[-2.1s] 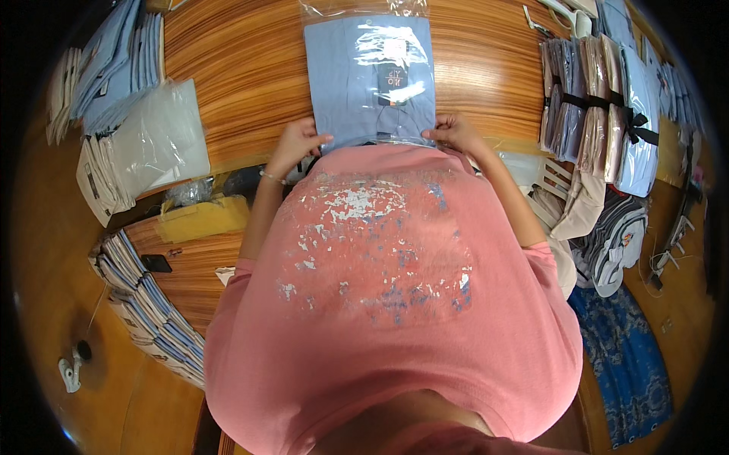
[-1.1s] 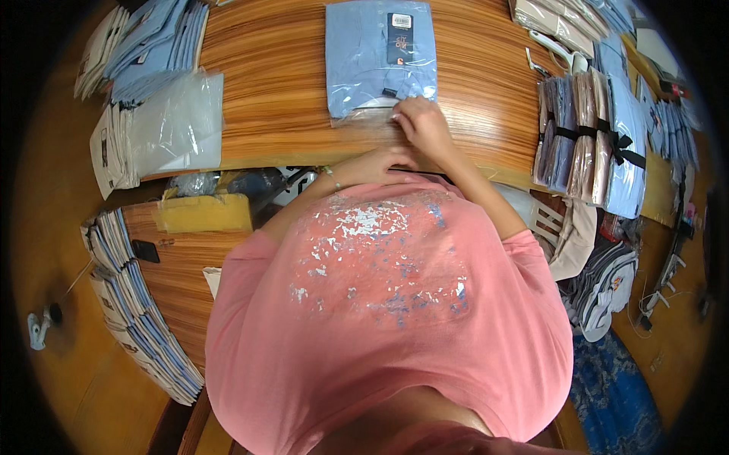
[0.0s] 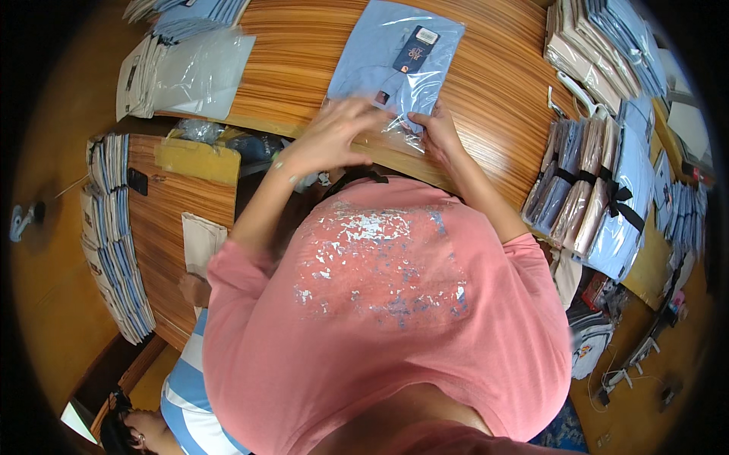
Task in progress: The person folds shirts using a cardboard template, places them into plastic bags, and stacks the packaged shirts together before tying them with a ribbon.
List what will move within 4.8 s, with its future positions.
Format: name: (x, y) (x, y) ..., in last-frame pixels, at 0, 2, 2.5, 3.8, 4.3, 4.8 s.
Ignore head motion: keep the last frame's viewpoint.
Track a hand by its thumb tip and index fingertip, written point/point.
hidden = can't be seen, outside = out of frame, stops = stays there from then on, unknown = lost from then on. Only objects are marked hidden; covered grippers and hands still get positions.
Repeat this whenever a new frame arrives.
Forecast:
light blue shirt in clear plastic bag: (396, 63) (446, 57) (442, 57) (441, 56) (435, 46) (435, 43)
left hand: (364, 157)/(382, 123) (412, 132)/(425, 112) (410, 133)/(419, 106) (441, 111)/(461, 111) (445, 101)/(463, 98) (445, 99)/(462, 96)
right hand: (408, 114)/(416, 93) (428, 110)/(431, 104) (430, 101)/(428, 77) (373, 115)/(376, 108) (364, 158)/(363, 152) (438, 146)/(440, 140)

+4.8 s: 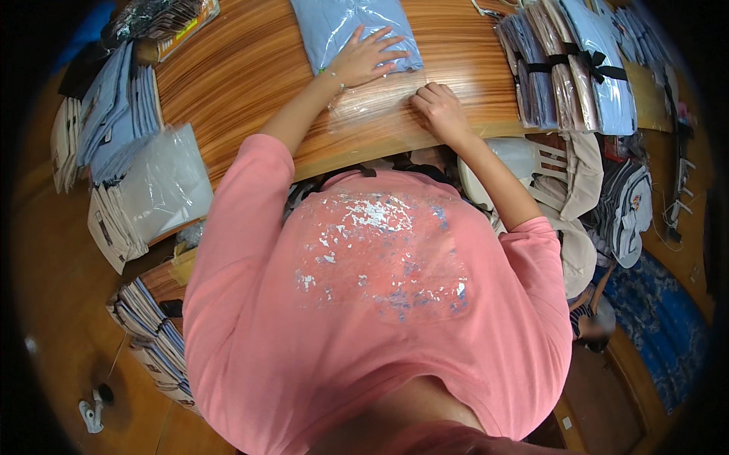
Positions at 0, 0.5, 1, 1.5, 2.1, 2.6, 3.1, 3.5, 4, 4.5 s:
light blue shirt in clear plastic bag: (353, 23) (351, 25) (351, 35) (352, 34) (355, 23) (355, 23) (355, 23) (353, 24) (353, 25) outside
left hand: (395, 66)/(408, 54) (392, 63)/(405, 51) (312, 111)/(323, 102) (328, 109)/(326, 102) (303, 50)/(305, 53) (308, 40)/(307, 46) (311, 43)/(305, 41) (312, 50)/(308, 34) (300, 50)/(284, 35) (304, 9)/outside
right hand: (418, 111)/(417, 104) (427, 117)/(427, 109) (432, 83)/(423, 74) (421, 88)/(420, 80) (405, 30)/(403, 33) (409, 31)/(407, 32) (408, 34)/(412, 28) (403, 40)/(401, 25) (408, 38)/(418, 18) outside

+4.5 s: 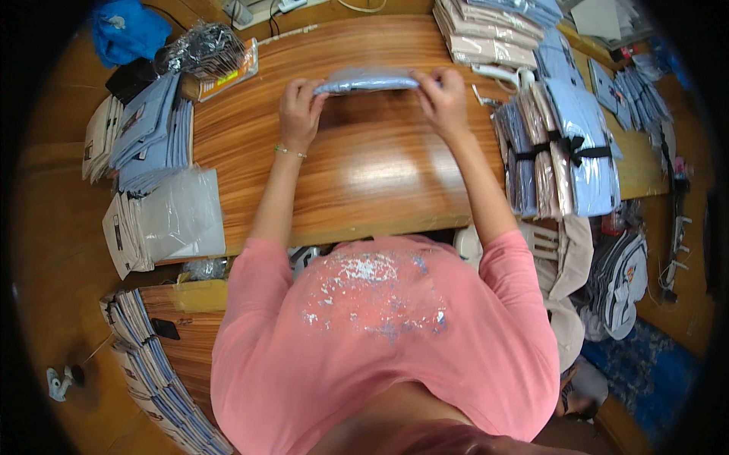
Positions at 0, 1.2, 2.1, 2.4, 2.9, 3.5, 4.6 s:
light blue shirt in clear plastic bag: (368, 80) (383, 128) (380, 181) (379, 178) (390, 175) (384, 179) (384, 179)
stack of ribbon-tied blue and beige shirt bundles: (566, 146) (566, 146) (566, 146) (566, 146) (566, 146) (564, 152) (586, 245)
left hand: (326, 93)/(319, 80) (371, 85)/(363, 75) (372, 165)/(373, 141) (377, 166)/(376, 140) (392, 149)/(382, 122) (535, 148)/(506, 140) (570, 273)/(549, 215)
right hand: (416, 87)/(413, 75) (367, 82)/(370, 74) (384, 148)/(386, 128) (383, 149)/(384, 129) (525, 179)/(518, 149) unknown

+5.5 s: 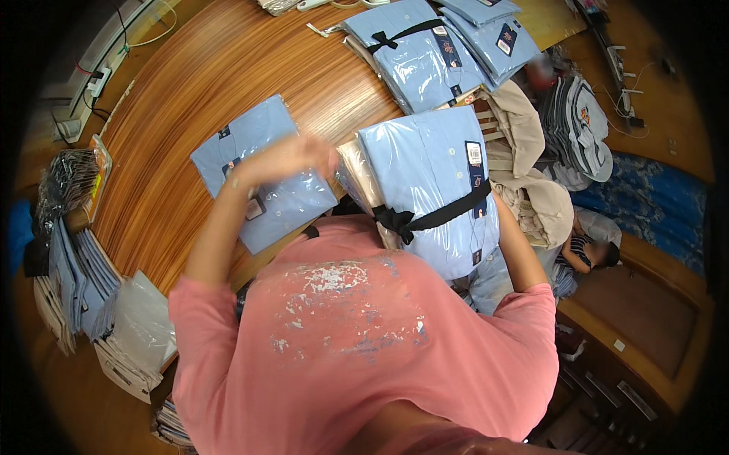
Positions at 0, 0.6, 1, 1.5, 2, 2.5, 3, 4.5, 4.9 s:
light blue shirt in clear plastic bag: (264, 176) (264, 176) (264, 176) (264, 176) (264, 176) (264, 176) (264, 176) (267, 180) (275, 189)
stack of ribbon-tied blue and beige shirt bundles: (424, 191) (416, 181) (420, 178) (427, 172) (481, 90) (431, 23) (439, 22) (424, 33) (424, 33)
bundle of blue shirts with black ribbon: (416, 55) (353, 27) (258, 99) (258, 99) (258, 99) (258, 99) (258, 99) (239, 86) (222, 83)
left hand: (337, 161)/(331, 174) (320, 10)/(305, 9) (277, 168)/(266, 143) (390, 225)/(386, 209) (461, 131)/(460, 99) (405, 48)/(402, 44) (427, 13)/(369, 11) (262, 129)/(239, 96) (268, 102)/(268, 72)
right hand: (500, 153)/(476, 153) (500, 152)/(476, 152) (501, 145)/(478, 147) (494, 134)/(473, 140) (529, 64)/(517, 66) (474, 7)/(464, 22) outside/(463, 4) (292, 149)/(291, 151) (299, 153)/(291, 153)

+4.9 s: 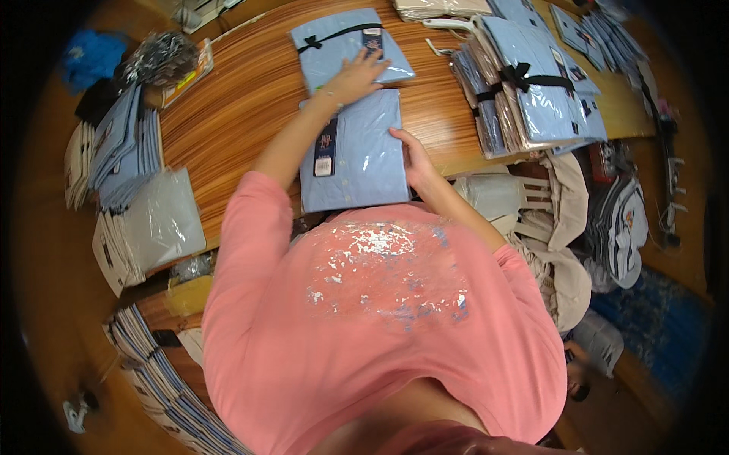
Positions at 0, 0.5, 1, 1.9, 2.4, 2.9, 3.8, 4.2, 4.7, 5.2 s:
light blue shirt in clear plastic bag: (355, 150) (405, 156) (374, 128) (330, 128) (324, 113) (313, 105) (295, 130) (292, 130) (324, 136) (335, 135)
bundle of blue shirts with black ribbon: (350, 51) (308, 68) (290, 105) (276, 160) (273, 152) (261, 147) (295, 137) (298, 135) (320, 119) (336, 131)
left hand: (378, 85)/(390, 62) (343, 91)/(339, 67) (302, 131)/(293, 131) (249, 169)/(232, 174) (258, 166)/(241, 159) (301, 144)/(293, 150) (241, 158)/(241, 165) (251, 144)/(253, 148) (293, 166)/(278, 154) (296, 121)/(266, 113)
right hand: (388, 133)/(380, 131) (438, 155)/(441, 141) (421, 132)/(417, 135) (372, 163)/(334, 152) (351, 133)/(316, 143) (338, 124)/(306, 133) (333, 102)/(341, 85) (330, 99)/(339, 91) (363, 120)/(364, 88) (324, 98)/(330, 85)

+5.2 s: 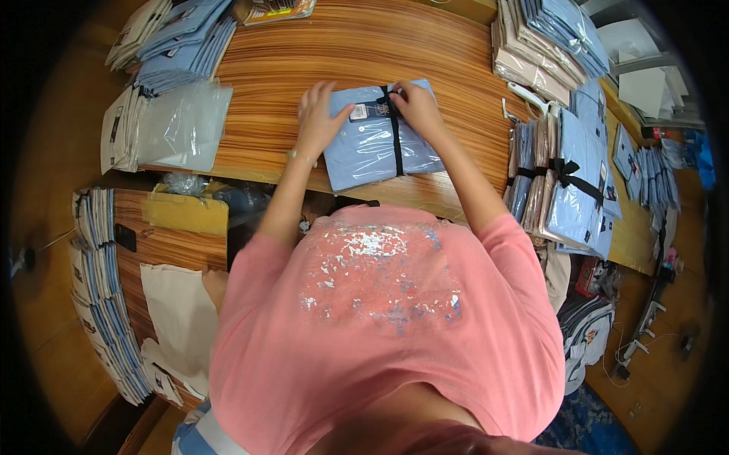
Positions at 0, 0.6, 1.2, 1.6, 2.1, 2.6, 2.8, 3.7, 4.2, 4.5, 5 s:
light blue shirt in clear plastic bag: (382, 136) (383, 151) (394, 159) (392, 146) (390, 136) (390, 117) (390, 118) (399, 142) (463, 164) (480, 151) (578, 164)
bundle of blue shirts with black ribbon: (382, 133) (382, 144) (397, 149) (392, 143) (390, 136) (390, 117) (390, 118) (400, 140) (457, 154) (480, 151) (577, 163)
left hand: (353, 106)/(330, 84) (373, 105)/(362, 103) (397, 140)/(399, 121) (389, 110)/(387, 100) (398, 172)/(409, 140) (381, 166)/(403, 138) (384, 164)/(404, 139) (363, 118)/(348, 99) (463, 159)/(472, 78) (409, 60)/(429, 70) (591, 102)/(579, 97)
right hand: (388, 99)/(398, 91) (398, 113)/(405, 113) (412, 127)/(416, 128) (425, 138)/(428, 137) (413, 187)/(411, 180) (405, 155)/(409, 150) (403, 152)/(407, 151) (454, 140)/(443, 141) (498, 179)/(480, 159) (530, 214)/(526, 193) (590, 242)/(584, 224)

